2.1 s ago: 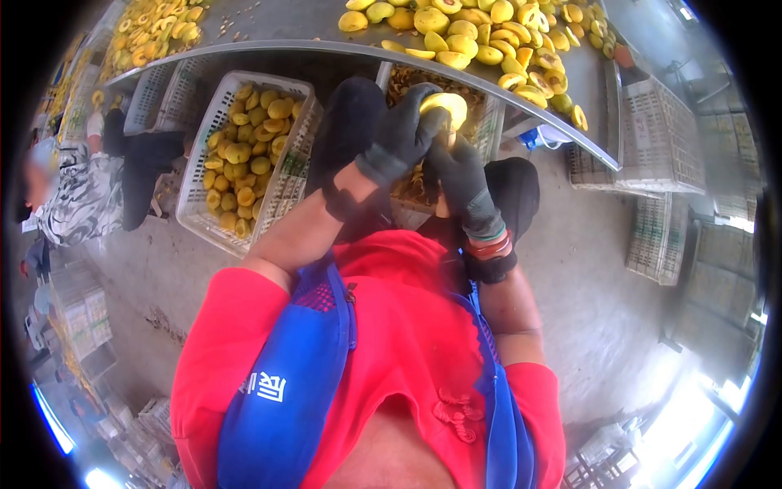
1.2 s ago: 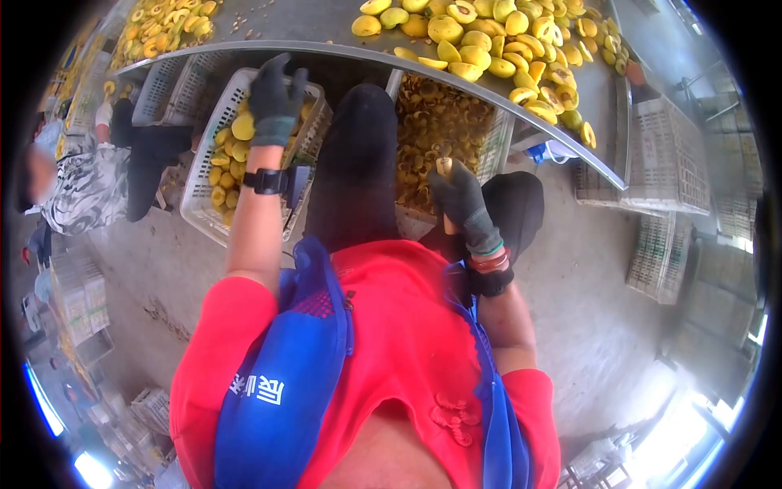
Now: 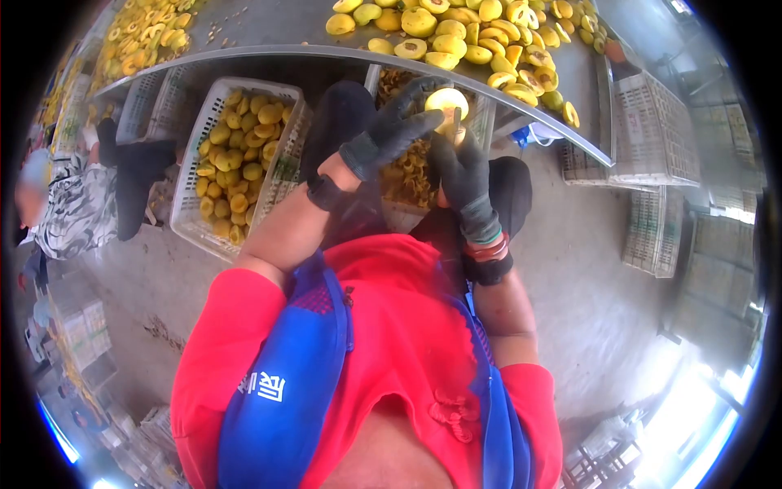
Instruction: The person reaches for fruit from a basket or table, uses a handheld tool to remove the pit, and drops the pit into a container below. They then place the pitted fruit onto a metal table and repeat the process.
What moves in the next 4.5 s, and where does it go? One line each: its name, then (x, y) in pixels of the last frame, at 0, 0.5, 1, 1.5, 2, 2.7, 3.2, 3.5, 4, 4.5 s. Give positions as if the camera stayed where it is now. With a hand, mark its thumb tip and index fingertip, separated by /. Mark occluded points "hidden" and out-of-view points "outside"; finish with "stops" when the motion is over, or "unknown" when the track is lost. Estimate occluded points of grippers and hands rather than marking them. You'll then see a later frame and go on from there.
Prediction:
wooden-handled pitting tool: (455, 139) (440, 153) (435, 156) (434, 154) (439, 154) (434, 129) (440, 140) (439, 140) (426, 157) (437, 156)
yellow peach half: (446, 105) (437, 118) (271, 93) hidden hidden hidden hidden hidden hidden hidden
yellow peach half: (411, 49) (411, 49) (411, 49) (411, 49) (413, 38) (410, 80) (422, 99) (430, 101) (426, 124) (266, 91)
left hand: (445, 132)/(443, 83) (437, 124)/(445, 99) (284, 90)/(273, 83) (381, 48)/(378, 34) (412, 44)/(408, 35) (423, 89)/(416, 56) (431, 103)/(428, 77) (434, 108)/(430, 81) (433, 139)/(435, 103) (274, 85)/(261, 81)
right hand: (441, 140)/(439, 140) (429, 150)/(423, 159) (420, 158)/(421, 165) (420, 172)/(423, 170) (427, 157)/(427, 161) (419, 129)/(418, 130) (422, 138)/(416, 138) (420, 140)/(417, 139) (414, 163)/(413, 175) (425, 157)/(423, 168)

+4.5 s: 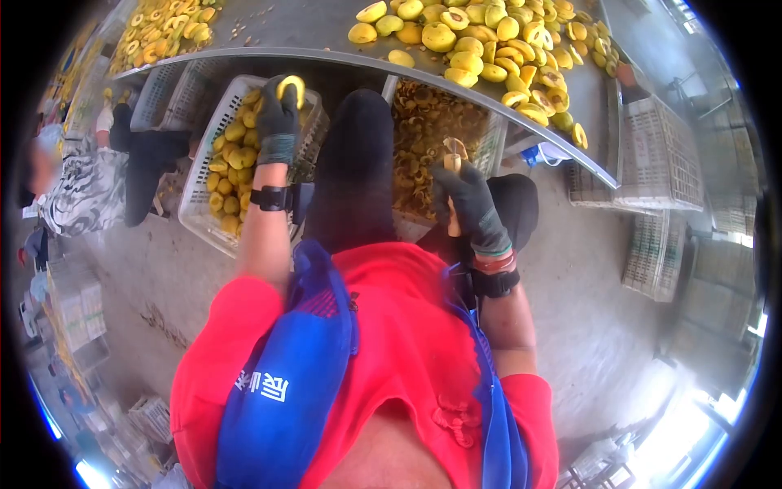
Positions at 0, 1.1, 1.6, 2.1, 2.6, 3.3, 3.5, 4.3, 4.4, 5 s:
wooden-handled pitting tool: (452, 167) (462, 156) (461, 153) (448, 148) (463, 147) (466, 162) stops
yellow peach half: (401, 57) (290, 101) hidden hidden hidden hidden hidden hidden hidden hidden
large yellow peach half: (371, 12) (371, 12) (376, 10) (398, 31) (438, 60) (457, 119) (458, 122) (459, 125) (460, 128) (459, 132)
left hand: (299, 86)/(286, 80) (312, 58)/(299, 43) (374, 7)/(353, 6) (401, 40)/(394, 14) (443, 75)/(439, 37) (454, 119)/(448, 94) (458, 127)/(451, 99) (460, 152)/(449, 102) (459, 154)/(451, 103) (472, 167)/(466, 111)
right hand: (440, 168)/(438, 179) (450, 155)/(448, 162) (452, 151)/(451, 158) (438, 149)/(436, 155) (451, 144)/(450, 150) (449, 160)/(445, 160) (451, 161)/(446, 159) (451, 158)/(443, 159) (451, 160)/(443, 163) (454, 164)/(445, 164)

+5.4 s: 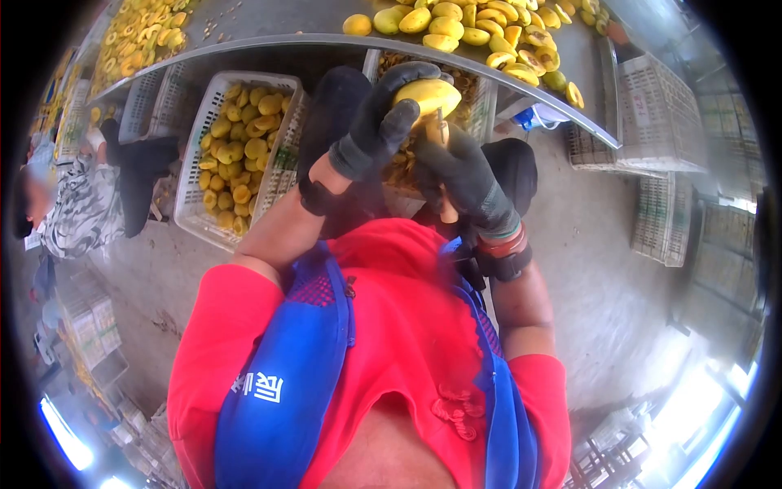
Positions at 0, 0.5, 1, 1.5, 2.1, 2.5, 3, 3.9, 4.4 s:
wooden-handled pitting tool: (437, 138) (433, 141) (424, 146) (423, 157) (415, 145) (426, 111) (417, 133) stops
large yellow peach half: (428, 98) (426, 102) (423, 111) (425, 124) (427, 111) (358, 74) (243, 136) hidden hidden
left hand: (427, 113)/(433, 72) (429, 106)/(419, 75) (423, 112)/(424, 83) (422, 131)/(427, 99) (415, 97)/(429, 91) (318, 64)/(354, 54) (233, 134)/(241, 128) (271, 134)/(270, 124) (275, 142)/(278, 139)
right hand: (422, 138)/(417, 145) (420, 142)/(414, 152) (409, 156)/(409, 165) (410, 171)/(402, 168) (401, 158)/(399, 164) (411, 125)/(407, 127) (407, 138)/(403, 136) stops

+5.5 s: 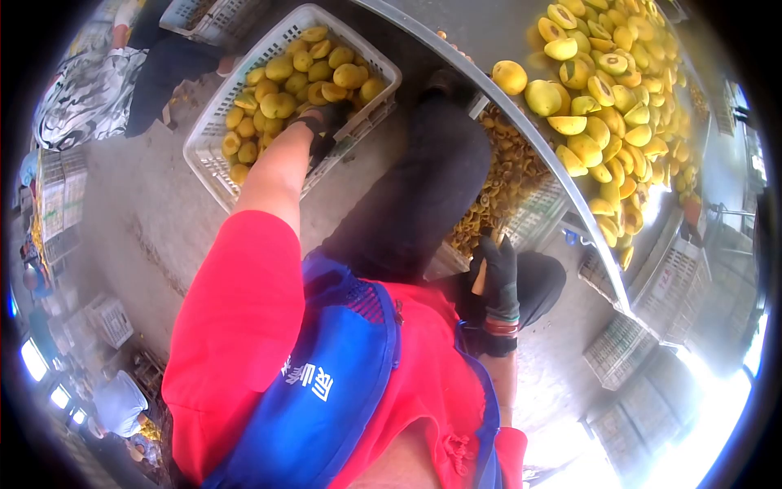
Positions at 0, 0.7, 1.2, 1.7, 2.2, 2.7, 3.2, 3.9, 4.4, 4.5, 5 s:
wooden-handled pitting tool: (495, 238) (494, 234) (493, 235) (494, 238) (508, 247) (529, 264) (555, 300) (545, 299) (565, 318) (568, 317) (544, 309)
orange-yellow peach half: (508, 77) (508, 77) (508, 77) (508, 77) (518, 75) (548, 116) (562, 250) (560, 258) (565, 262) (563, 255) (563, 268)
left hand: (351, 113)/(348, 107) (339, 119)/(349, 106) (343, 108)/(348, 95) (342, 103)/(349, 92) (524, 88)/(521, 64) (549, 140)/(571, 115) (578, 300)/(592, 264) (577, 311)/(581, 274) (574, 314)/(590, 278) (572, 307)/(589, 268) (573, 324)/(589, 276)
right hand: (486, 238)/(485, 239) (485, 232)/(482, 233) (484, 233)/(483, 236) (486, 234)/(482, 235) (498, 243)/(497, 246) (516, 265)/(518, 262) (539, 299)/(553, 294) (532, 299)/(535, 294) (552, 313)/(554, 302) (556, 309)/(560, 297) (529, 308)/(525, 295)

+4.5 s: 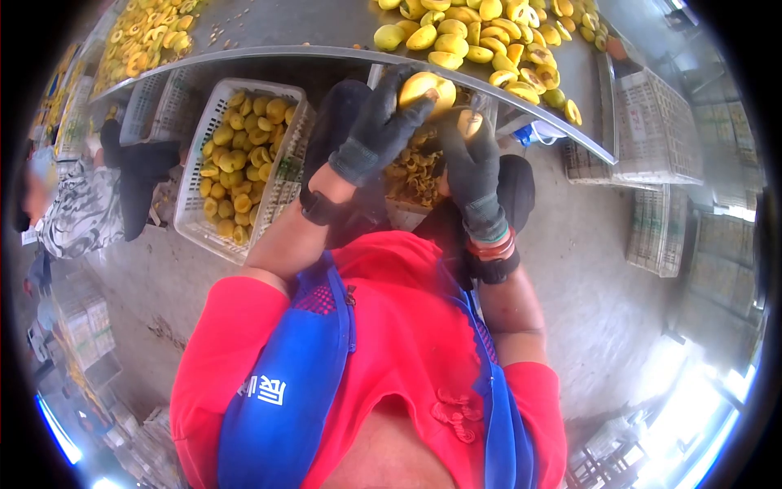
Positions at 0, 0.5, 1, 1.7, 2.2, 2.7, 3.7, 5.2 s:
wooden-handled pitting tool: (468, 128) (440, 136) (440, 137) (431, 152) (431, 152) (447, 150) (468, 141) (435, 157)
orange-yellow peach half: (428, 93) (429, 97) (434, 101) (434, 110) (247, 107) hidden hidden hidden
yellow peach half: (422, 38) (422, 38) (422, 38) (422, 38) (422, 38) (427, 33) (439, 104) (436, 115)
left hand: (435, 100)/(425, 70) (434, 103)/(423, 71) (437, 115)/(432, 82) (422, 118)/(431, 96) (302, 60)/(281, 49) (425, 44)/(421, 30) (439, 111)/(433, 80) (430, 122)/(433, 94)
right hand: (446, 126)/(443, 117) (421, 140)/(416, 137) (418, 142)/(415, 138) (418, 169)/(413, 174) (419, 154)/(420, 160) (433, 153)/(435, 153) (453, 144)/(454, 139) (423, 164)/(419, 171)

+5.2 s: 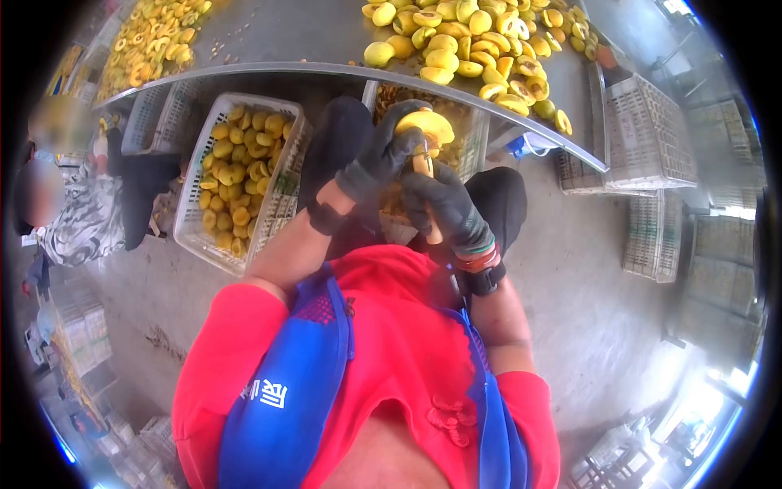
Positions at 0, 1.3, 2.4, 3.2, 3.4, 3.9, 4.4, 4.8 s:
wooden-handled pitting tool: (423, 169) (421, 165) (446, 150) (436, 169) (431, 175) (426, 169) (434, 167) (451, 167)
greenish-yellow peach half: (379, 54) (377, 50) (432, 117) (437, 134) (436, 142) (294, 88) hidden hidden
left hand: (417, 135)/(421, 108) (375, 57)/(363, 40) (430, 117)/(434, 95) (435, 142)/(442, 110) (435, 156)/(448, 122) (295, 87)/(286, 73) (430, 70)/(411, 61) (430, 74)/(422, 63)
right hand: (412, 176)/(408, 182) (410, 172)/(410, 176) (431, 150)/(432, 152) (423, 177)/(419, 183) (424, 193)/(414, 199) (413, 174)/(412, 181) (422, 171)/(422, 177) (438, 167)/(437, 172)

